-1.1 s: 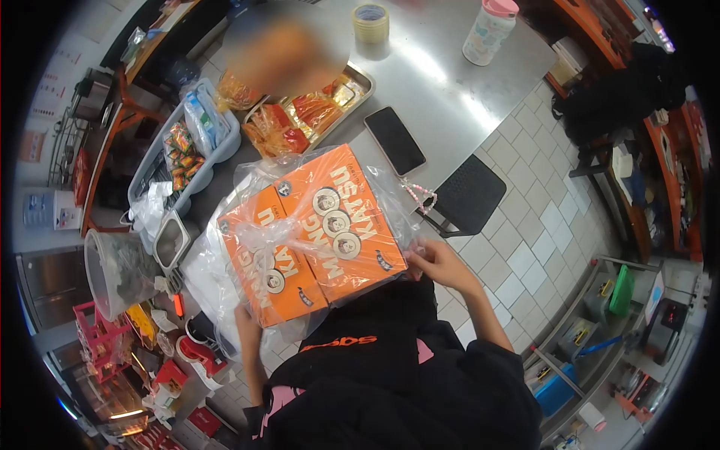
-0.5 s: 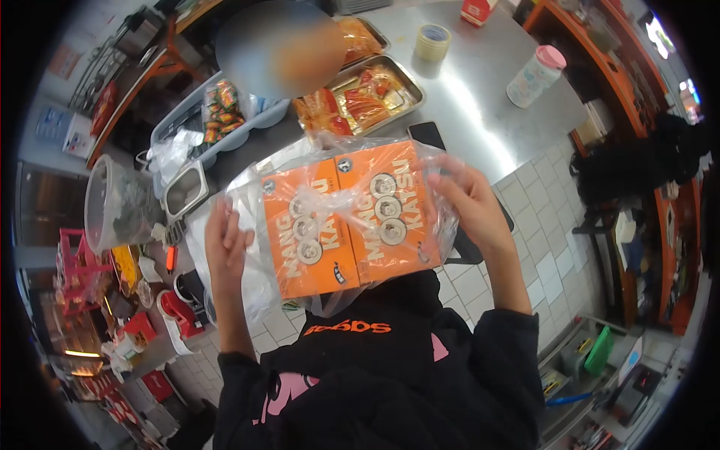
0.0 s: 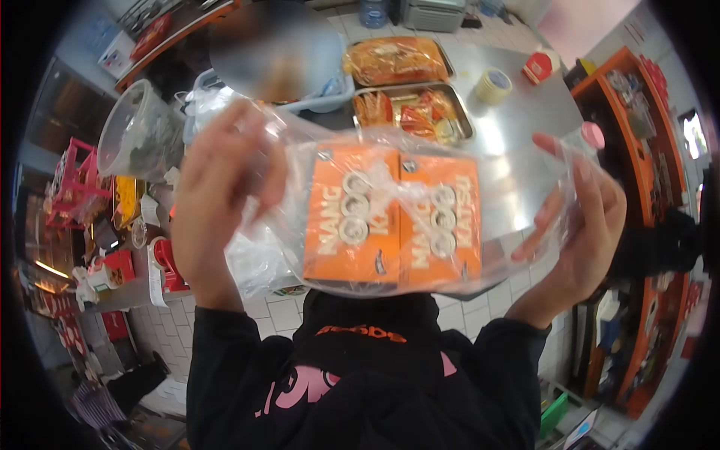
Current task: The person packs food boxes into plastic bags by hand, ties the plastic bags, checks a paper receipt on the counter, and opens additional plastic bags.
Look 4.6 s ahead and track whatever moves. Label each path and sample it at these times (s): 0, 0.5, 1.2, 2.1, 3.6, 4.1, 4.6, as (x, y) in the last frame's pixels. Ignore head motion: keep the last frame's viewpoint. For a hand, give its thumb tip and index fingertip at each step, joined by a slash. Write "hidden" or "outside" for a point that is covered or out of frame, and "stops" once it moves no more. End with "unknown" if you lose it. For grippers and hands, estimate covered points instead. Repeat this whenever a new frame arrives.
clear plastic bag of orange food boxes: (391, 214) (440, 217) (382, 218) (378, 213) stops
left hand: (241, 100)/(268, 105) (244, 300)/(253, 245) (155, 305)/(158, 303) (284, 284)/(287, 282) (249, 322)/(259, 322) (258, 331)/(267, 329) (260, 332)/(269, 330)
right hand: (589, 168)/(551, 146) (552, 201)/(550, 216) (178, 243)/(176, 237) (194, 270)/(195, 254) (304, 103)/(309, 101) (306, 105)/(306, 101) (306, 94)/(304, 88)

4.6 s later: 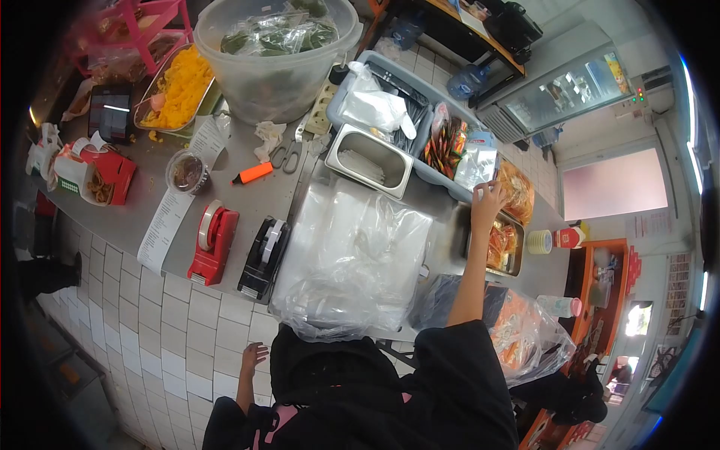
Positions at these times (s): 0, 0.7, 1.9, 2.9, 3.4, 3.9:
small clear plastic bag: (481, 166) (481, 165) (477, 162) (338, 293) (324, 321) (384, 370)
left hand: (256, 343)/(262, 343) (251, 342)/(258, 342) (246, 344)/(254, 343) (342, 281)/(347, 270) (346, 320)/(331, 319) (352, 375)/(349, 378)
right hand: (477, 191)/(480, 187) (477, 185)/(477, 181) (479, 179)/(486, 176) (342, 376)/(334, 370) (348, 380)/(351, 372) (363, 371)/(361, 363)

